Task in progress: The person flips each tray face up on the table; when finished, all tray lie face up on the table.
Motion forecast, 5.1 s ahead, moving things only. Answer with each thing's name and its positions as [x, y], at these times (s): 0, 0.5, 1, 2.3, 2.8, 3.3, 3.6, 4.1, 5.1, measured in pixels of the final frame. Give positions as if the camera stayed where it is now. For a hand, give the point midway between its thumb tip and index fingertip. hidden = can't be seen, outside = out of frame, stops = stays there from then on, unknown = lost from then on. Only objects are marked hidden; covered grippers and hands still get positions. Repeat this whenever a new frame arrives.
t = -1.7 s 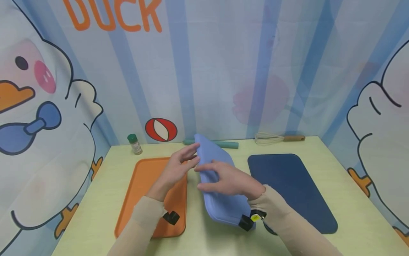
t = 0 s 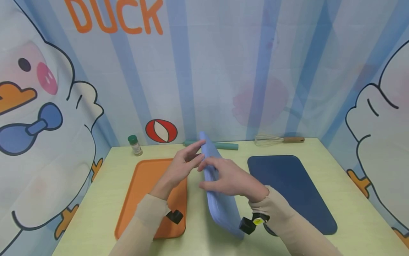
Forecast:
left hand: [205, 146] [207, 145] [210, 145] [215, 144] [215, 143] [215, 143] [216, 144] [214, 145] [196, 154]
right hand: [199, 174] [201, 171] [203, 171] [211, 168] [212, 167] [215, 167] [218, 166] [220, 163] [231, 159]

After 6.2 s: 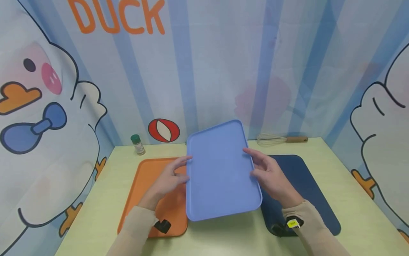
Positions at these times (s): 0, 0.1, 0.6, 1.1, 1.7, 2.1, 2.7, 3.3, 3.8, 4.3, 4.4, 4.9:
light blue tray: [220, 171] [221, 172] [221, 173] [221, 175] [221, 179] [221, 181] [222, 184] [223, 186] [223, 188] [224, 190] stops
left hand: [191, 163] [191, 163] [189, 164] [190, 164] [192, 167] [193, 169] [193, 171] [195, 173] [197, 174] [199, 173] stops
right hand: [243, 158] [244, 158] [245, 163] [246, 166] [246, 172] [246, 174] [246, 178] [246, 180] [245, 182] stops

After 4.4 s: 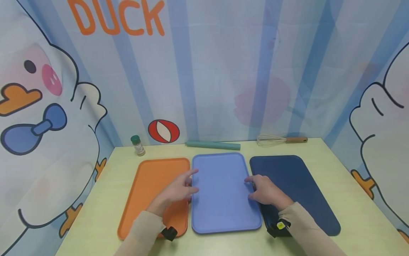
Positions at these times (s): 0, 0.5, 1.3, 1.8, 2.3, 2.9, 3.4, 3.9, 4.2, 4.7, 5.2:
left hand: [199, 174] [200, 176] [202, 177] [203, 176] [207, 174] [225, 174] [246, 178] [261, 178] [262, 176] [267, 175] [272, 176]
right hand: [243, 184] [243, 184] [244, 183] [245, 182] [248, 180] [262, 175] [279, 174] [293, 176] [296, 178] [299, 181] [301, 183]

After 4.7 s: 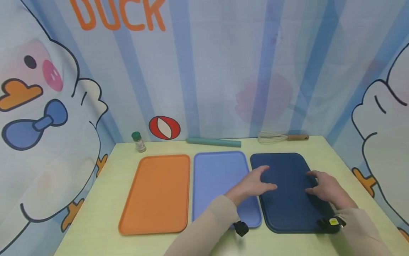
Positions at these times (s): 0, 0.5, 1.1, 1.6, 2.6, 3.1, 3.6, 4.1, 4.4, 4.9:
left hand: [268, 172] [273, 174] [275, 176] [275, 175] [274, 173] [269, 168] [265, 164] [264, 160] [262, 158] [261, 156]
right hand: [300, 178] [302, 181] [302, 181] [301, 181] [299, 179] [297, 178] [296, 177] [292, 176] [290, 176] [286, 174]

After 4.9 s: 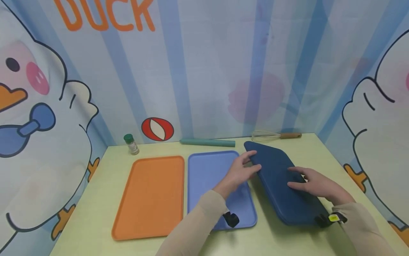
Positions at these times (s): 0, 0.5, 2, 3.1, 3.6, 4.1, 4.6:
left hand: [255, 156] [255, 153] [259, 145] [263, 139] stops
right hand: [279, 172] [268, 170] [264, 176] [267, 169] [271, 167] [276, 164] [281, 160]

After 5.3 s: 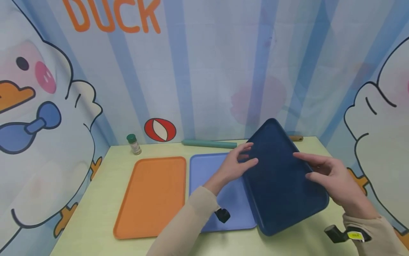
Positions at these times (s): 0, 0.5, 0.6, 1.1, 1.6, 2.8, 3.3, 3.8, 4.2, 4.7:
left hand: [251, 149] [245, 161] [245, 162] [245, 166] [242, 167] [241, 168] [244, 169] [249, 172] [255, 175] [259, 177]
right hand: [291, 160] [295, 157] [295, 157] [297, 157] [296, 159] [295, 173] [298, 177] [302, 179] [304, 180] [305, 182]

